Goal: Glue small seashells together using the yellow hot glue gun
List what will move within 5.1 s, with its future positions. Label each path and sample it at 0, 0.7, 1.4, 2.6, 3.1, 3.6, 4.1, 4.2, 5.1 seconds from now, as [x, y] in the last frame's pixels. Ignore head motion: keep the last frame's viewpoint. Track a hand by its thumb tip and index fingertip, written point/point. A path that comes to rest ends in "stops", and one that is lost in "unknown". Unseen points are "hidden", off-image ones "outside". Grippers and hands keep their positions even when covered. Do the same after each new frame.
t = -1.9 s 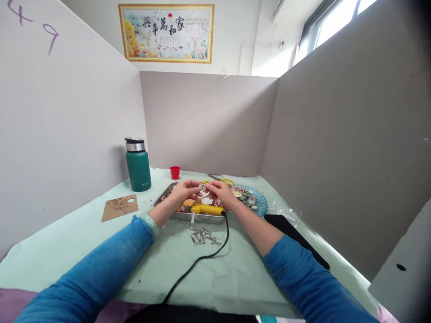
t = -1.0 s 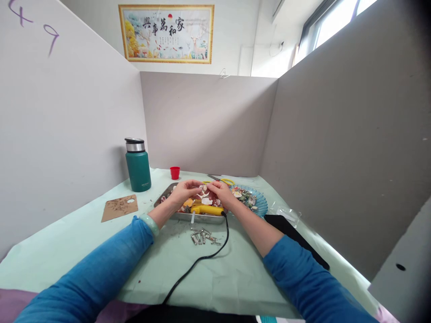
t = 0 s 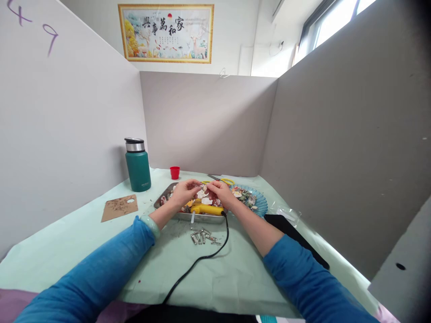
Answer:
yellow hot glue gun: [206, 210] [206, 210] [207, 199] [217, 186] stops
small seashell craft piece: [204, 188] [198, 183] stops
left hand: [204, 187]/[202, 186] [196, 184]/[194, 183] [193, 184]/[191, 184] [195, 186]/[195, 185] stops
right hand: [207, 185]/[206, 190] [202, 189]/[205, 195] [208, 203]/[208, 199] [212, 193]/[214, 200] [211, 194]/[215, 202] stops

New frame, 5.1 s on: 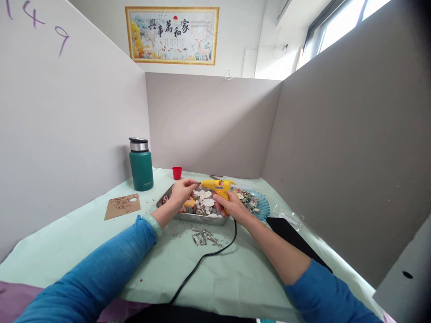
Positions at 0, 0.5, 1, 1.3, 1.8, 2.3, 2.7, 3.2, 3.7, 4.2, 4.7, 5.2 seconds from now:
yellow hot glue gun: [220, 187] [220, 187] [220, 187] [220, 187] [220, 187] [220, 187] [220, 187] [220, 187] [221, 187] [210, 202] stops
small seashell craft piece: [199, 185] [199, 185] [199, 185] [199, 185] [199, 185] [199, 185] [199, 184] [199, 184] [197, 183] [203, 186] [210, 191] [212, 191]
left hand: [198, 185]/[198, 185] [198, 185]/[197, 184] [198, 184]/[197, 185] [199, 185]/[198, 186] [198, 185]/[197, 185] [198, 185]/[197, 184] [198, 184]/[197, 184] [198, 184]/[197, 184] [196, 183]/[195, 183] [202, 184]/[201, 184] [208, 189]/[208, 189] [210, 188]/[208, 186]
right hand: [215, 195]/[218, 204] [215, 195]/[218, 206] [214, 195]/[218, 206] [214, 195]/[218, 206] [214, 195]/[218, 206] [214, 195]/[217, 204] [215, 195]/[218, 205] [214, 195]/[218, 205] [214, 195]/[214, 195] [213, 196]/[215, 198] [213, 191]/[211, 194] [216, 190]/[215, 192]

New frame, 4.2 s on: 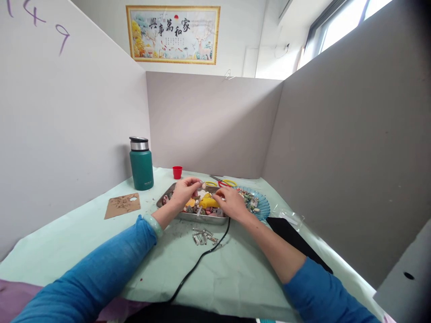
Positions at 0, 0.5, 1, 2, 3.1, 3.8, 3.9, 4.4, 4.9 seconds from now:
small seashell craft piece: [203, 186] [210, 190] stops
left hand: [202, 183]/[201, 184] [209, 188]/[208, 189] [210, 188]/[208, 186] [210, 188]/[208, 186] [211, 190]/[208, 185] [210, 190]/[209, 184] [210, 190]/[210, 185] [211, 191]/[213, 187] [211, 192]/[212, 188]

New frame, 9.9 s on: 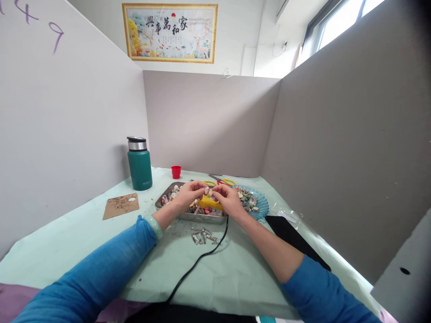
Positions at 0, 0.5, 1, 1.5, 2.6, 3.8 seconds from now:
left hand: [209, 190]/[207, 190] [210, 190]/[207, 190] [210, 191]/[210, 188] [212, 193]/[209, 190] [212, 194]/[209, 191] [195, 202]/[198, 200]

